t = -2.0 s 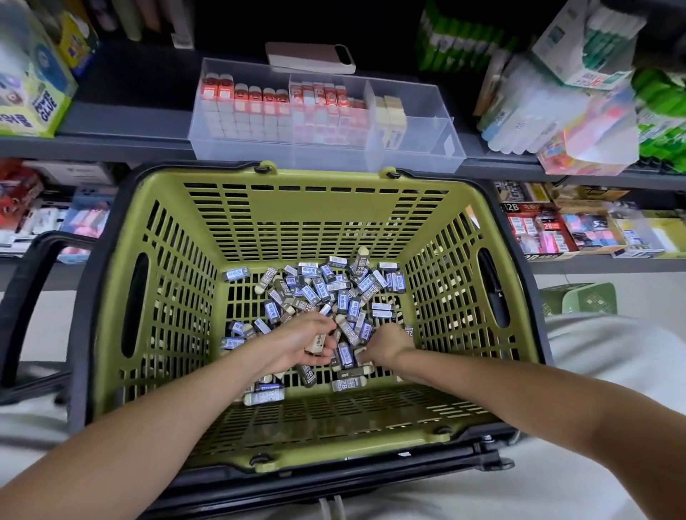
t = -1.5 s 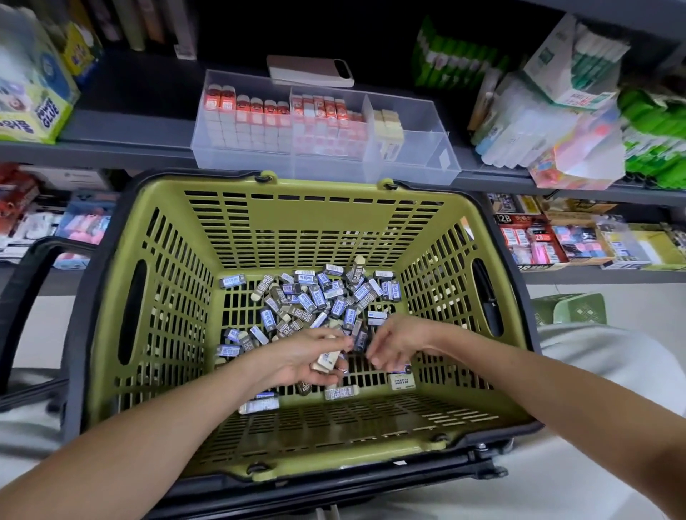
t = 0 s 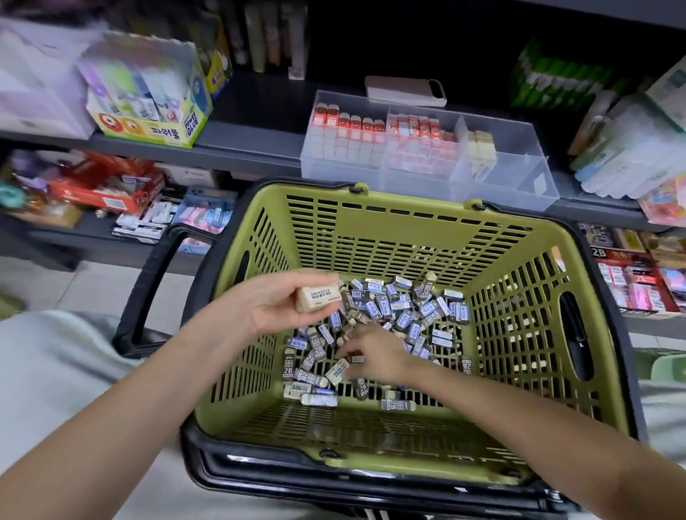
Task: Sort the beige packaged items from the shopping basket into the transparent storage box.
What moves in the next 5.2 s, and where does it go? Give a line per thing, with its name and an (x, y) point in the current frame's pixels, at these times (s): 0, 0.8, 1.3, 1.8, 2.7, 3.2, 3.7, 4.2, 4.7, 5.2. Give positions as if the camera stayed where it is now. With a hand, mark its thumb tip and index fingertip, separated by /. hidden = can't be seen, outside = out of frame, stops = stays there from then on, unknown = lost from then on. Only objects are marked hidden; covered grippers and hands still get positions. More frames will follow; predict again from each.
beige eraser: (338, 371) (506, 164) (506, 158) (500, 155) (487, 150) stops
beige eraser: (318, 297) (378, 180) (433, 137) (462, 146) (504, 152) stops
beige eraser: hidden hidden hidden (440, 160) (478, 127) (497, 125) (523, 126) (503, 143) stops
beige eraser: hidden (360, 192) (404, 152) (432, 132) (452, 151) (466, 148) (463, 132) (470, 133) (523, 123) (507, 135)
left hand: (338, 285)/(340, 281) (386, 172)/(382, 162) (439, 125)/(433, 126) (464, 139)/(457, 131) (490, 128)/(474, 134) (504, 115)/(502, 128) (470, 139)/(482, 132) (469, 138)/(472, 123) (510, 133)/(515, 118) (507, 163)/(492, 142)
right hand: (343, 371)/(337, 354) (497, 176)/(499, 167) (515, 142)/(501, 149) (514, 113)/(504, 146) (506, 141)/(494, 151) (508, 110)/(489, 108) (537, 117)/(523, 118) (518, 143)/(490, 137) (536, 114)/(527, 111) (516, 131)/(511, 127)

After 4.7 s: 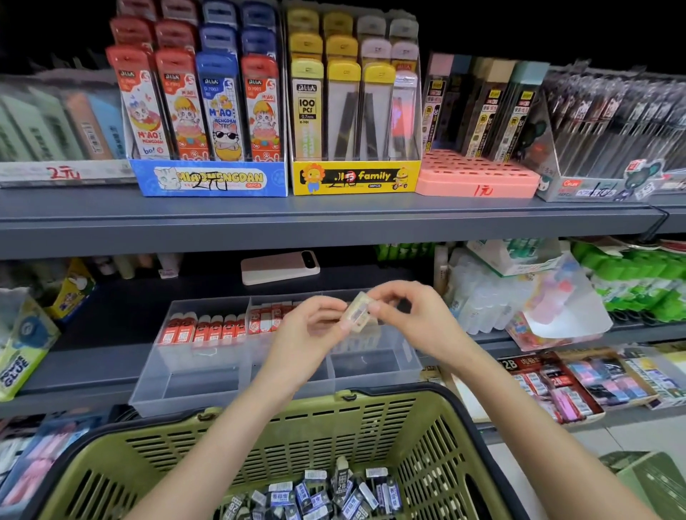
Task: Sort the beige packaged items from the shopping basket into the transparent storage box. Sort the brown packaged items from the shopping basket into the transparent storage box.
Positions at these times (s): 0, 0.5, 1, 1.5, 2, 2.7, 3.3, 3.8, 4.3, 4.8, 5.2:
beige eraser: (359, 312) (369, 299) (363, 303) stops
left hand: (351, 322)/(350, 308) (360, 348)/(352, 316) (355, 344)/(349, 316) (200, 441)/(200, 416) outside/(117, 500) outside/(121, 484) outside (274, 513)/outside (259, 503)/outside outside (265, 507)/(266, 505)
right hand: (366, 303)/(360, 300) (376, 295)/(372, 291) (369, 298)/(363, 297) (348, 428)/(345, 422) outside outside outside outside (335, 470)/(348, 480) outside outside

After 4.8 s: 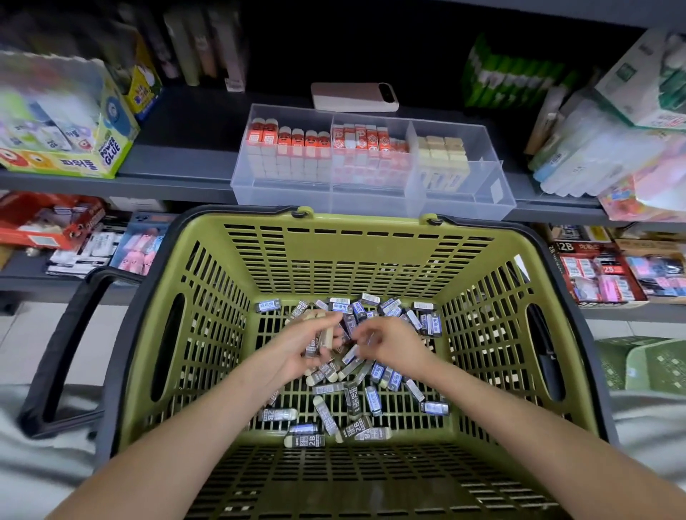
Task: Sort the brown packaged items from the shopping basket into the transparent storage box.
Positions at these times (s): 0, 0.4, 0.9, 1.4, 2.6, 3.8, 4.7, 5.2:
bunch of brown 2B erasers: (313, 343) (306, 335) (308, 321) (267, 302) (272, 299) (259, 292) (283, 243) (251, 193)
brown 2B eraser: hidden hidden hidden hidden hidden hidden (322, 214) (300, 152)
left hand: (347, 317)/(342, 320) (341, 302)/(334, 307) (328, 282)/(334, 298) (292, 281)/(282, 283) (296, 277)/(287, 280) (276, 258)/(282, 267) (299, 216)/(311, 216) (255, 158)/(294, 164)
right hand: (356, 350)/(352, 334) (354, 382)/(351, 361) (299, 323)/(313, 324) (326, 373)/(310, 352) (305, 381)/(315, 357) (314, 377)/(324, 361) (311, 231)/(290, 201) (277, 165)/(263, 139)

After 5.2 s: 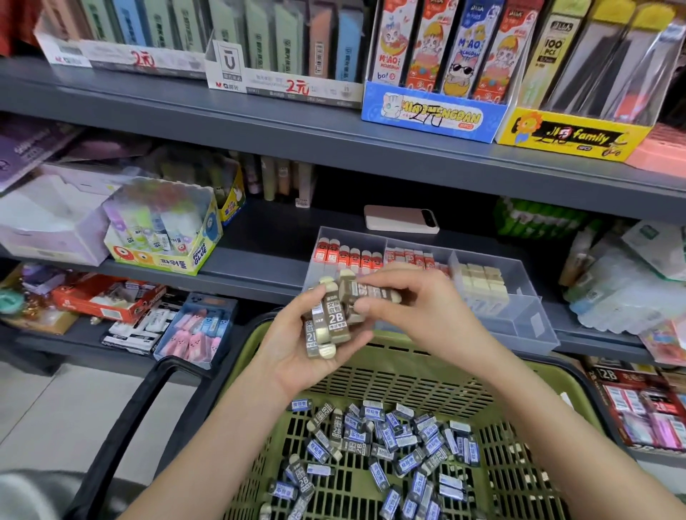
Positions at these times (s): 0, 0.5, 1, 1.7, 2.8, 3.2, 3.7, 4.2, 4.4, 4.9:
bunch of brown 2B erasers: (327, 319) (272, 271) (261, 274) (270, 276) (266, 284) (265, 279) (268, 283) (268, 284) (272, 288) (272, 290)
brown 2B eraser: (374, 293) (342, 282) (316, 294) (310, 296) stops
brown 2B eraser: hidden (290, 248) (277, 253) (288, 256) (332, 263) (325, 293) stops
brown 2B eraser: hidden hidden hidden hidden hidden hidden hidden hidden (276, 257) (310, 245)
left hand: (340, 297)/(362, 293) (273, 248)/(291, 240) (254, 255)/(274, 243) (277, 249)/(287, 250) (274, 257)/(285, 255) (274, 257)/(286, 253) (275, 259)/(288, 255) (278, 260)/(291, 256) (286, 267)/(297, 265) (285, 271)/(300, 261)
right hand: (352, 300)/(344, 278) (330, 285)/(336, 289) (313, 297)/(321, 301) (322, 274)/(321, 292) (326, 257)/(334, 248) (323, 291)/(331, 293) (313, 301)/(333, 301) (318, 257)/(323, 277) (281, 245)/(277, 268) (310, 228)/(312, 238)

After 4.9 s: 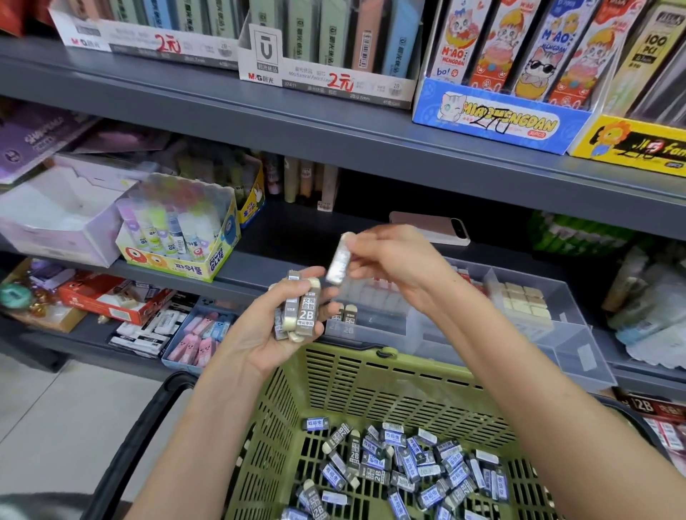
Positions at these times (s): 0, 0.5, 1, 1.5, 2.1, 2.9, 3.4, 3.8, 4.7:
bunch of brown 2B erasers: (297, 308) (293, 307) (293, 307) (292, 306) (290, 305) (292, 307) (291, 307) (294, 312) (286, 295)
brown 2B eraser: (341, 258) (369, 315) (362, 315) stops
brown 2B eraser: (308, 306) (304, 300) (305, 301) (305, 302) (305, 297) (397, 312) (404, 329) stops
left hand: (313, 287)/(328, 276) (310, 284)/(318, 280) (308, 285)/(317, 278) (308, 284)/(317, 278) (312, 279)/(320, 280) (310, 273)/(317, 280) (312, 275)/(319, 281) (309, 272)/(324, 284) (303, 265)/(320, 278)
right hand: (342, 240)/(344, 251) (373, 300)/(374, 299) (362, 315)/(369, 317) (371, 313)/(369, 309) (296, 296)/(300, 274) (386, 307)/(385, 292) (386, 306)/(397, 309) (353, 277)/(348, 284) (313, 285)/(316, 290)

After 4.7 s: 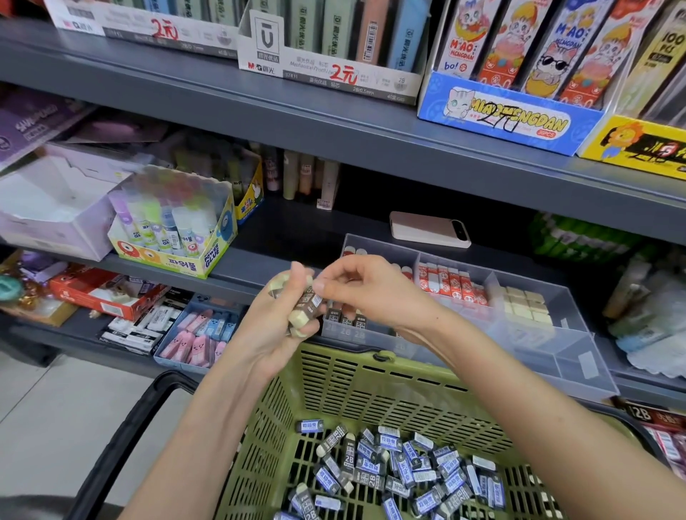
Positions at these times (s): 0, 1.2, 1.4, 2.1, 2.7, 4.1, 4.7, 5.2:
beige eraser: hidden (298, 287) (299, 288) (312, 286) (305, 296) (299, 295) (317, 300) (348, 305)
bunch of brown 2B erasers: (282, 294) (285, 304) (285, 304) (292, 308) (286, 310) (282, 306) (283, 302) (317, 306)
brown 2B eraser: (307, 307) (382, 325) (387, 327) (387, 329) (387, 331) (387, 331) (387, 331) hidden
brown 2B eraser: hidden (290, 301) (290, 302) (296, 292) (325, 255) (375, 322) (374, 326) hidden
left hand: (301, 263)/(318, 278) (281, 254)/(309, 269) (283, 253)/(308, 270) (281, 254)/(325, 273) (298, 262)/(316, 272) (295, 259)/(306, 272) (312, 277)/(324, 278) (347, 285)/(358, 287)
right hand: (311, 284)/(314, 290) (368, 315)/(372, 301) (380, 309)/(380, 309) (287, 294)/(294, 258) (329, 242)/(343, 250) (376, 298)/(375, 310) (315, 278)/(312, 269) (339, 306)/(340, 282)

